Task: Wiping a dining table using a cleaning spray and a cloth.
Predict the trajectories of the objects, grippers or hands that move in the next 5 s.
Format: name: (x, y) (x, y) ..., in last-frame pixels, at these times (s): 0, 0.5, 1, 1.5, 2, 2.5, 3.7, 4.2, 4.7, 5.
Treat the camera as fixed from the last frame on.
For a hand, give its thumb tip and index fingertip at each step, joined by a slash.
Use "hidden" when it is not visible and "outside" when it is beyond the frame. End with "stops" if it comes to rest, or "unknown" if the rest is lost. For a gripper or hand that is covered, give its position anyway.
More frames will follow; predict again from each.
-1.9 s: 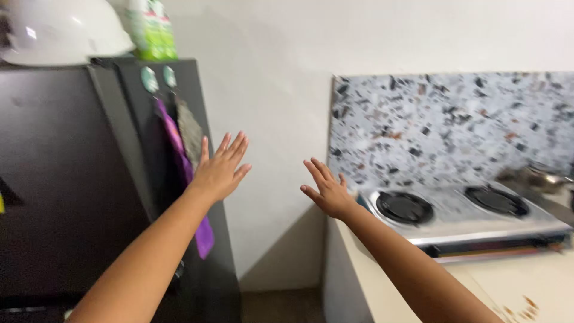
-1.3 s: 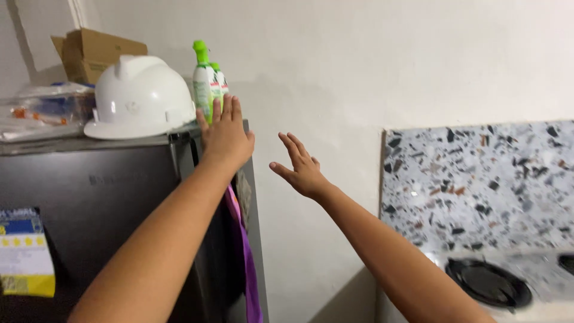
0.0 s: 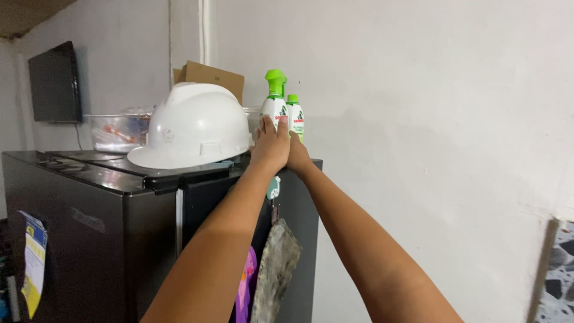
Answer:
green and white spray bottle: (274, 109) (284, 107) (327, 104) (394, 134) outside hidden hidden hidden hidden hidden
left hand: (284, 121)/(265, 116) (289, 116)/(271, 111) (335, 113)/(306, 97) (436, 129)/(372, 91) outside unknown
right hand: (274, 143)/(284, 134) (283, 142)/(295, 137) (325, 150)/(343, 133) (396, 214)/(432, 177) outside unknown

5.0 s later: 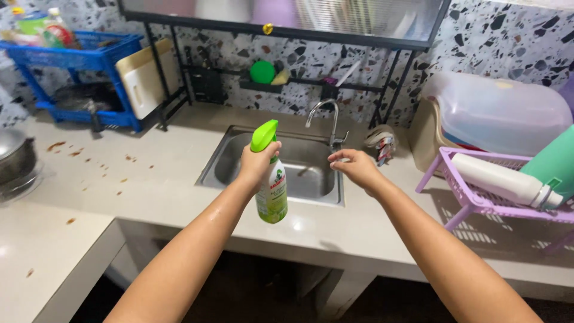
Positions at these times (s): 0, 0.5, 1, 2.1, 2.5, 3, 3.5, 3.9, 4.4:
green and white spray bottle: (271, 176) (301, 141) (317, 138) (317, 147) (296, 167) (257, 243) outside outside outside
off-white cloth with blue squares: (379, 140) (379, 140) (376, 141) (379, 132) (346, 151) (298, 201) outside outside outside
left hand: (278, 144)/(276, 147) (314, 116)/(309, 118) (326, 117)/(319, 119) (319, 122)/(310, 125) (295, 140)/(286, 144) (255, 210)/(239, 213) outside outside outside
right hand: (332, 166)/(329, 161) (364, 149)/(362, 142) (383, 142)/(379, 140) (373, 119)/(374, 110) (340, 134)/(335, 133) (285, 191)/(277, 188) outside outside outside

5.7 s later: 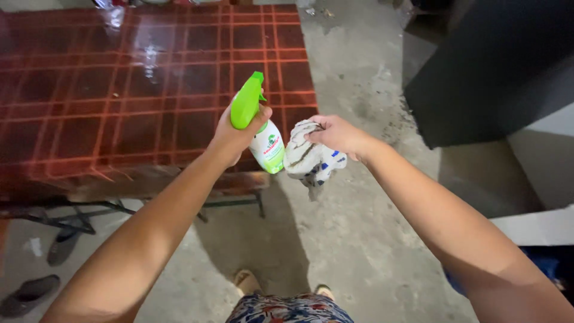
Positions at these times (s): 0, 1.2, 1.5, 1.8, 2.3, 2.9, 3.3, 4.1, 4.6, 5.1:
green and white spray bottle: (260, 132) (214, 106) (230, 93) (259, 83) (277, 75) (264, 65) (268, 53) (275, 46) (261, 35) (220, 23)
off-white cloth with blue squares: (312, 154) (284, 109) (291, 103) (310, 80) (313, 53) (297, 61) (296, 83) (296, 68) (296, 68) (289, 62)
left hand: (268, 112)/(262, 93) (234, 92)/(233, 85) (248, 77)/(246, 70) (271, 68)/(260, 56) (283, 57)/(277, 57) (268, 43)/(263, 41) (271, 36)/(266, 36) (276, 32)/(269, 32) (263, 25)/(256, 20) (221, 18)/(193, 16)
right hand: (305, 138)/(298, 133) (287, 85)/(285, 83) (294, 79)/(291, 77) (310, 62)/(303, 59) (308, 36)/(301, 36) (297, 38)/(290, 37) (296, 55)/(292, 51) (293, 78)/(282, 60) (288, 77)/(283, 53) (277, 69)/(278, 46)

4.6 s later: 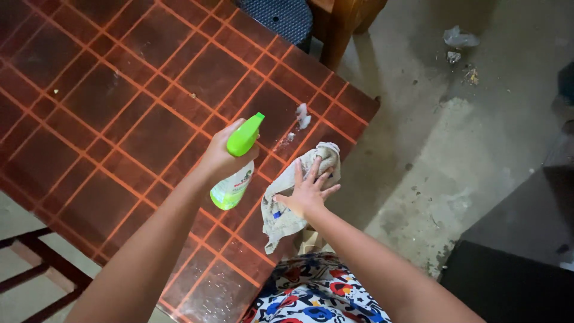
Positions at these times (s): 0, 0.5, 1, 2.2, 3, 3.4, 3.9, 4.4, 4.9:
green and white spray bottle: (236, 170) (187, 116) (181, 114) stops
off-white cloth with blue squares: (296, 195) (298, 177) (293, 143) (299, 161) (285, 122) (311, 84) (275, 120) (263, 133) (267, 66)
left hand: (257, 151)/(255, 134) (198, 106)/(159, 77) (252, 157)/(238, 165) (251, 133)/(242, 136) (247, 125)/(241, 127) (246, 96)/(244, 105) (232, 123)/(236, 126) (237, 120)/(240, 122) (225, 97)/(227, 104)
right hand: (274, 200)/(301, 158) (274, 176)/(305, 142) (271, 142)/(288, 112) (278, 171)/(275, 143) (270, 135)/(258, 115) (302, 83)/(292, 64) (257, 136)/(245, 114) (248, 146)/(238, 129) (254, 74)/(240, 56)

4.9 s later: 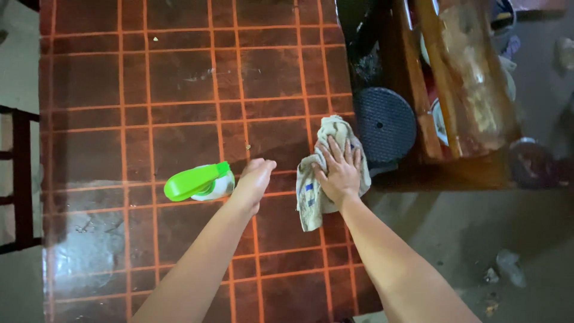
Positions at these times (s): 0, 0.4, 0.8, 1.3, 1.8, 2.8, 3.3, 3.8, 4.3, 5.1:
green and white spray bottle: (207, 183) (207, 183) (207, 183) (152, 182) (120, 146) (161, 94) (140, 123) (67, 201) (46, 278) outside
off-white cloth with blue squares: (330, 172) (332, 132) (302, 130) (245, 191) (262, 197) (321, 89) (251, 94) (233, 156) (226, 213) (183, 265)
left hand: (272, 165)/(270, 167) (251, 180)/(254, 178) (231, 215)/(189, 172) (183, 185)/(159, 162) (146, 146)/(129, 131) (188, 106)/(155, 87) (167, 129)/(138, 116) (92, 178)/(80, 159) (76, 242)/(59, 228) outside
right hand: (314, 166)/(318, 142) (322, 124)/(327, 99) (277, 129)/(280, 105) (216, 199)/(217, 172) (238, 196)/(238, 171) (304, 81)/(316, 55) (223, 98)/(225, 67) (210, 167)/(200, 139) (206, 226)/(192, 201) (159, 278)/(151, 249)

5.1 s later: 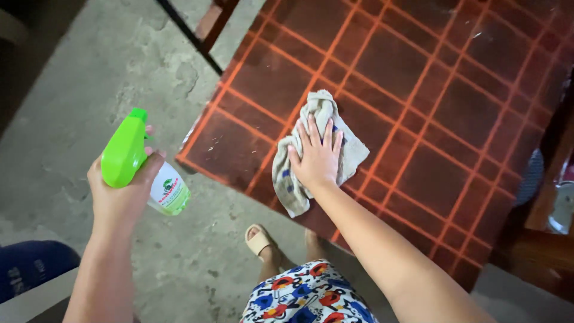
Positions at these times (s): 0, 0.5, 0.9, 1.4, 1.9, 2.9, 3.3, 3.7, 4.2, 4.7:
green and white spray bottle: (149, 172) (98, 203) (104, 193) (200, 179) (255, 160) (215, 185) (195, 183) (173, 201) (133, 237) (162, 216)
off-white cloth with blue squares: (316, 153) (218, 136) (236, 149) (343, 157) (384, 154) (392, 112) (344, 84) (288, 114) (209, 147) (274, 165)
left hand: (161, 156)/(149, 133) (110, 191)/(98, 173) (122, 178)/(106, 154) (231, 164)/(224, 158) (286, 145)/(277, 131) (241, 157)/(234, 149) (208, 148)/(198, 143) (187, 165)/(177, 160) (150, 199)/(134, 184) (179, 181)/(168, 172)
right hand: (291, 149)/(301, 121) (188, 153)/(188, 124) (235, 158)/(222, 133) (343, 155)/(362, 132) (381, 147)/(407, 127) (379, 97)/(395, 71) (321, 71)/(328, 37) (258, 110)/(251, 85) (187, 168)/(170, 148) (252, 176)/(246, 150)

